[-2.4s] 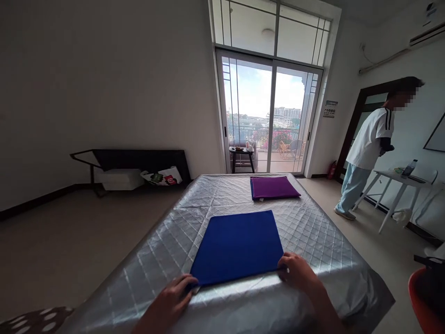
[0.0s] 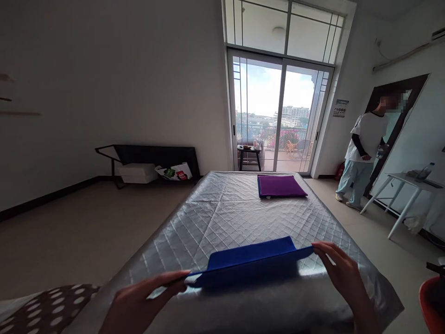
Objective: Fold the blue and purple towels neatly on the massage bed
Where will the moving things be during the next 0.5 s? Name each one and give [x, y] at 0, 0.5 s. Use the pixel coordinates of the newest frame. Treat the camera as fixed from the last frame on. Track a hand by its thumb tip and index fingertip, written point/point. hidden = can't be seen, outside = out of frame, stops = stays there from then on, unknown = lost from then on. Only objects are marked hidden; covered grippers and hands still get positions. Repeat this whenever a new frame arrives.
folded bright blue towel: [252, 263] [262, 264]
right hand: [317, 251]/[309, 244] [339, 233]/[334, 222]

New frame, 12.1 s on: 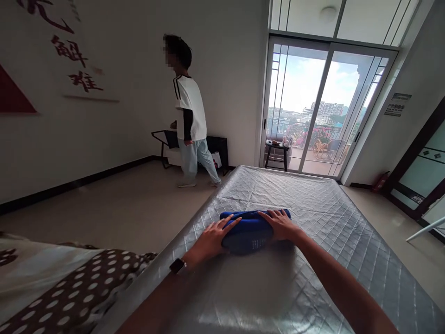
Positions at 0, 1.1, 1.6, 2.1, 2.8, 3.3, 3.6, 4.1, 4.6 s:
bundle of rolled blue towels: [252, 219] [266, 183] stops
dark gray-blue towel: [249, 241] [264, 191] [284, 261] [297, 278] [304, 290] [314, 299] [316, 298] [321, 297] [324, 308]
left hand: [227, 246]/[240, 218] [228, 223]/[228, 216] [228, 220]/[231, 215] [274, 259]/[274, 251] [282, 331]/[280, 292] unknown
right hand: [268, 243]/[258, 210] [264, 189]/[260, 185] [281, 263]/[275, 254] unknown

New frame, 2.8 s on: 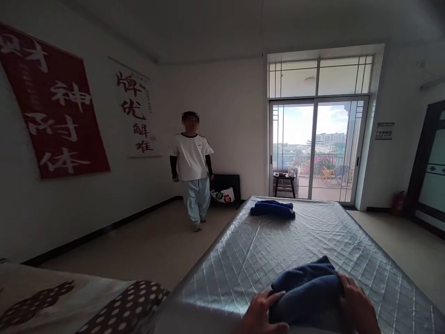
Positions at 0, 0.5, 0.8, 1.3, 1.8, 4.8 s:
dark gray-blue towel: [306, 293] [314, 299] [316, 297] [319, 293] [319, 297] [285, 255]

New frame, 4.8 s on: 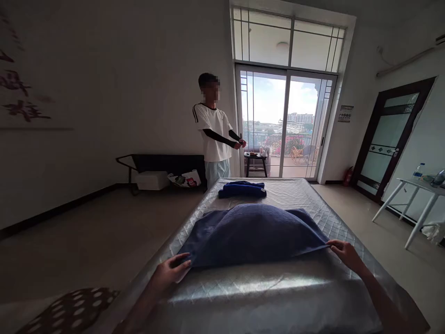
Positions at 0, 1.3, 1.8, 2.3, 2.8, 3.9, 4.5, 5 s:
dark gray-blue towel: [254, 236] [254, 250] stops
left hand: [192, 256]/[190, 257] [214, 227]/[212, 219] [214, 226]/[210, 221] [216, 228]/[214, 220] stops
right hand: [329, 243]/[326, 246] [303, 222]/[302, 216] [304, 218]/[305, 214] [247, 229]/[246, 222] [300, 221]/[299, 215] [292, 223]/[291, 218] [303, 222]/[303, 216] [301, 220]/[302, 214]

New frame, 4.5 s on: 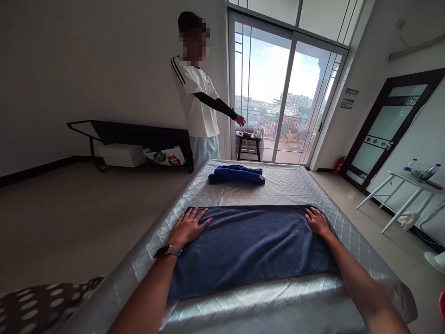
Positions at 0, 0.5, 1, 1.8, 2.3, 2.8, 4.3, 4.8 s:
left hand: [210, 220]/[205, 208] [209, 219]/[205, 208] [208, 220]/[204, 208] [193, 266]/[197, 246] unknown
right hand: [306, 215]/[305, 208] [303, 212]/[304, 205] [282, 223]/[282, 214] [292, 227]/[292, 216] [259, 250]/[258, 234] [301, 244]/[302, 229] [312, 206]/[313, 206] [314, 206]/[311, 207]

